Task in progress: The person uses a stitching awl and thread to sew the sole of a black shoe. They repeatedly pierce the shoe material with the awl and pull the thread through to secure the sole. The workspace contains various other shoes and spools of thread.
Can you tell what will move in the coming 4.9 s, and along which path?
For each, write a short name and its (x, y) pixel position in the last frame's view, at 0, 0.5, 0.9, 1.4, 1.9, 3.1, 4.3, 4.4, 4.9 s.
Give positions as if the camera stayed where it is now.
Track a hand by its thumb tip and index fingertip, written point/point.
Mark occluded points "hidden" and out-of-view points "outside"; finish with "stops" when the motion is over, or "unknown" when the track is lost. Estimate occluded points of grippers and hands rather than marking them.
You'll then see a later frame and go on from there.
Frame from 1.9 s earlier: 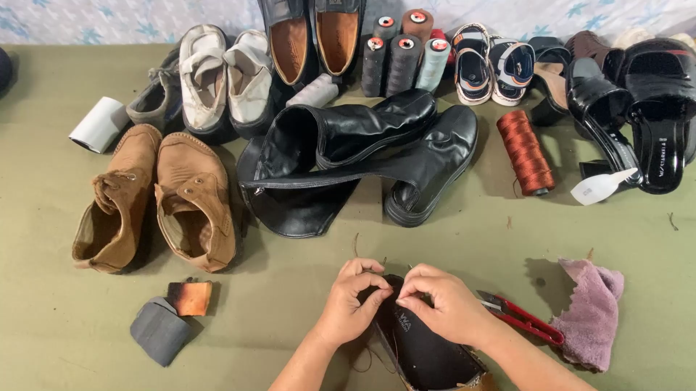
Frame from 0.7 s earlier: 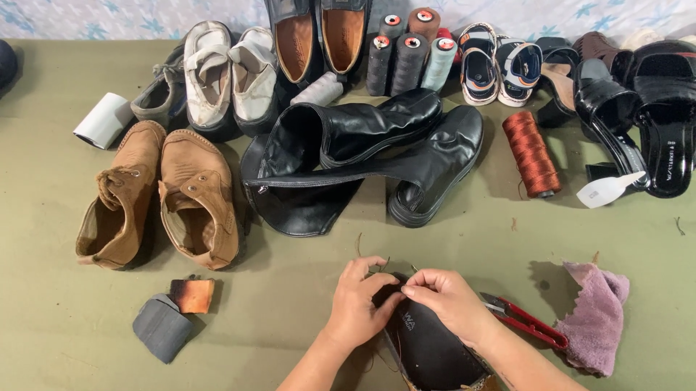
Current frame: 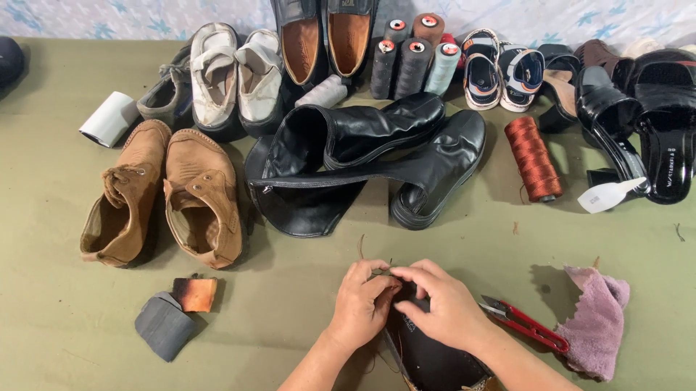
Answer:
length of brown thread: (395, 282) (392, 283) (398, 287) (398, 288) (398, 288) (401, 295) (400, 293) stops
left hand: (392, 284)/(397, 282) (397, 288)/(399, 281) (393, 284)/(395, 286) (389, 284)/(393, 288) (390, 290)/(392, 292) (392, 292)/(391, 290) (394, 292)/(398, 297) (395, 295)/(399, 295) (386, 299)/(394, 303)
right hand: (400, 307)/(392, 273) (401, 285)/(396, 281) (403, 294)/(410, 303) (411, 292)/(417, 298) (414, 290)/(407, 300) (405, 287)/(405, 294) (407, 289)/(406, 294) (408, 289)/(405, 295) (404, 280)/(404, 287)

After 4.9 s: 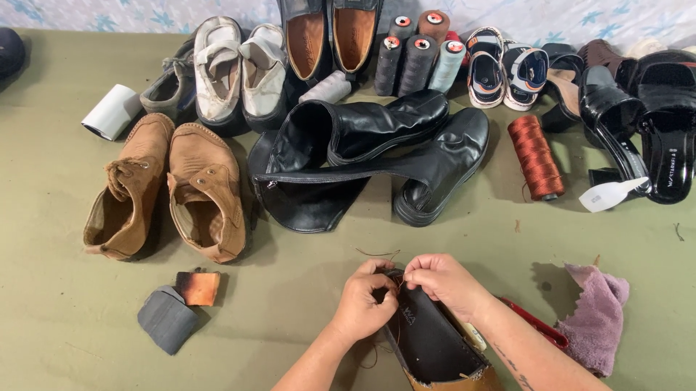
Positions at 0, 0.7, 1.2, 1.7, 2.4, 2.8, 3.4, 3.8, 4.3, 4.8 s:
black sandal with tan strap: (440, 346) (438, 347) (438, 349) (441, 352) (431, 369) (425, 368) (423, 366) (424, 368) (428, 357) (424, 356)
length of brown thread: (400, 286) (394, 288) (419, 297) (484, 281) (490, 294) (481, 296) (466, 298) (376, 268) (376, 272) (365, 253)
left hand: (389, 294)/(397, 298) (388, 294)/(395, 293) (385, 288)/(393, 291) (386, 287)/(393, 290) (377, 296)/(382, 293) (380, 296)/(383, 295) (359, 290)/(359, 288) (373, 272)/(379, 281) (376, 260)/(381, 268) (355, 210)/(356, 220)
right hand: (407, 277)/(407, 283) (398, 289)/(400, 279) (448, 286)/(446, 297) (590, 291)/(584, 286) (442, 362)/(440, 346) (445, 365)/(441, 351) (445, 365)/(442, 357) (446, 365)/(444, 369) (405, 299)/(405, 281) (403, 298)/(409, 306)

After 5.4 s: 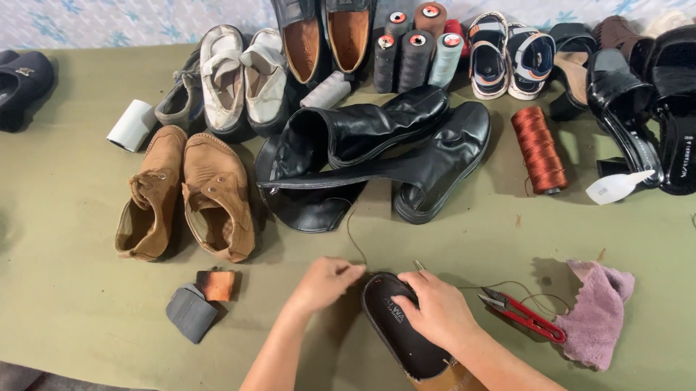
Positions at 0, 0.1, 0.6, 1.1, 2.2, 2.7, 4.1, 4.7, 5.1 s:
black sandal with tan strap: (419, 345) (419, 346) (419, 342) (418, 343) (420, 341) (420, 343) (423, 343) (384, 289) (383, 289)
length of brown thread: (358, 247) (359, 252) (356, 249) (354, 246) (353, 244) (353, 245) (318, 264) (309, 262) (310, 263)
left hand: (363, 266)/(358, 286) (370, 268)/(370, 283) (367, 253)/(368, 262) (366, 248)/(363, 259) (362, 249)/(359, 261) (360, 250)/(358, 264) (377, 271)/(372, 285) (372, 263)/(365, 273) (374, 263)/(366, 274)
right hand: (398, 297)/(401, 281) (399, 293)/(404, 288) (401, 288)/(410, 294) (394, 300)/(399, 314) (390, 292)/(398, 304) (389, 295)/(399, 307) (393, 288)/(399, 302) (387, 279)/(409, 291) (388, 281)/(399, 294)

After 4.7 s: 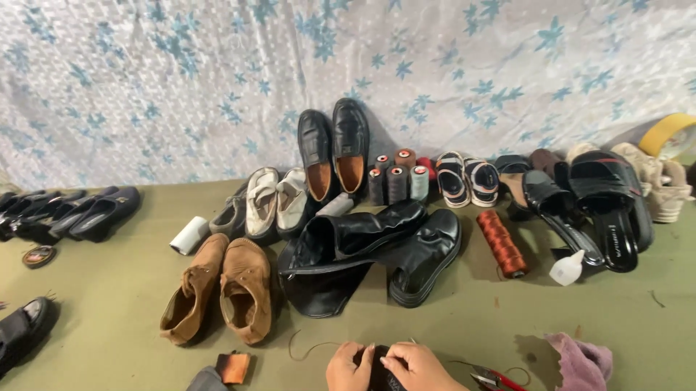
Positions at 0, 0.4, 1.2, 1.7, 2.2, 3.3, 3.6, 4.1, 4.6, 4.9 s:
black sandal with tan strap: (382, 371) (381, 371) (381, 371) (388, 385) outside outside outside outside outside outside
stitching awl with wooden handle: (415, 348) (415, 348) (415, 348) (415, 348) (415, 348) (434, 361) (473, 325) (414, 388) (403, 390) (403, 390)
left hand: (371, 347)/(365, 358) (373, 347)/(366, 360) (371, 347)/(369, 357) (372, 349)/(370, 355) (370, 360)/(372, 351) (362, 358)/(365, 350) (379, 362)/(376, 353) (370, 372)/(368, 361) stops
right hand: (382, 357)/(402, 368) (383, 358)/(394, 373) (384, 357)/(399, 369) (386, 353)/(393, 370) (451, 338)/(439, 348) (435, 376)/(439, 364) (471, 341)/(477, 353) outside/(414, 375) outside/(403, 380) outside/(403, 381)

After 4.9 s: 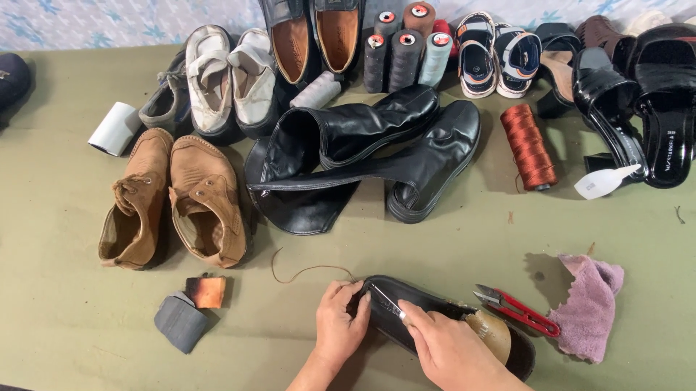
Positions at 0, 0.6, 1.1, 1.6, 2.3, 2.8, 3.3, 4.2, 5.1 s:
stitching awl with wooden handle: (405, 316) (401, 317) (401, 317) (395, 310) (392, 318) (388, 314) (387, 307) (387, 337) (390, 332)
left hand: (366, 295)/(365, 284) (366, 295)/(365, 284) (366, 295)/(365, 284) (366, 295)/(365, 284) (364, 295)/(365, 285) (363, 296)/(365, 286) (364, 295)/(365, 283) (330, 291)/(335, 286) (350, 290)/(353, 298)
right hand: (416, 330)/(403, 303) (413, 331)/(398, 305) (415, 332)/(399, 302) (413, 337)/(395, 306) (399, 327)/(388, 305) (394, 321)/(381, 303) (393, 315)/(380, 298) (392, 345)/(378, 327) (394, 345)/(383, 319)

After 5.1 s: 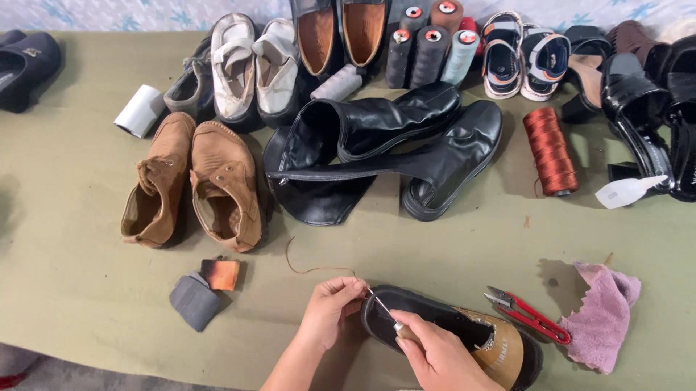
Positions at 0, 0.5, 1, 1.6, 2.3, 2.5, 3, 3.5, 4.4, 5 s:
black sandal with tan strap: (452, 326) (452, 326) (452, 326) (452, 326) (464, 319) (463, 318) (465, 318) (471, 323) (465, 323) (463, 318)
stitching awl with wooden handle: (399, 327) (401, 328) (402, 327) (408, 324) (413, 310) (412, 310) (411, 306) (418, 310) (429, 322) (425, 305)
length of brown thread: (322, 268) (315, 269) (320, 268) (341, 266) (335, 272) (334, 273) (334, 271) (336, 269) (332, 274) (326, 278)
left hand: (362, 282)/(364, 291) (368, 276)/(366, 285) (376, 274)/(372, 284) (343, 279)/(339, 272) (385, 282)/(394, 264) (382, 280)/(397, 271) (386, 279)/(392, 265) (390, 276)/(391, 264) (388, 271)/(386, 258) (390, 278)/(388, 264)
right hand: (403, 340)/(393, 313) (404, 342)/(393, 315) (405, 341)/(394, 315) (410, 330)/(395, 312) (415, 320)/(403, 299) (415, 318)/(401, 298) (416, 309)/(402, 292) (421, 313)/(408, 300) (434, 325)/(419, 313) (429, 318)/(419, 300)

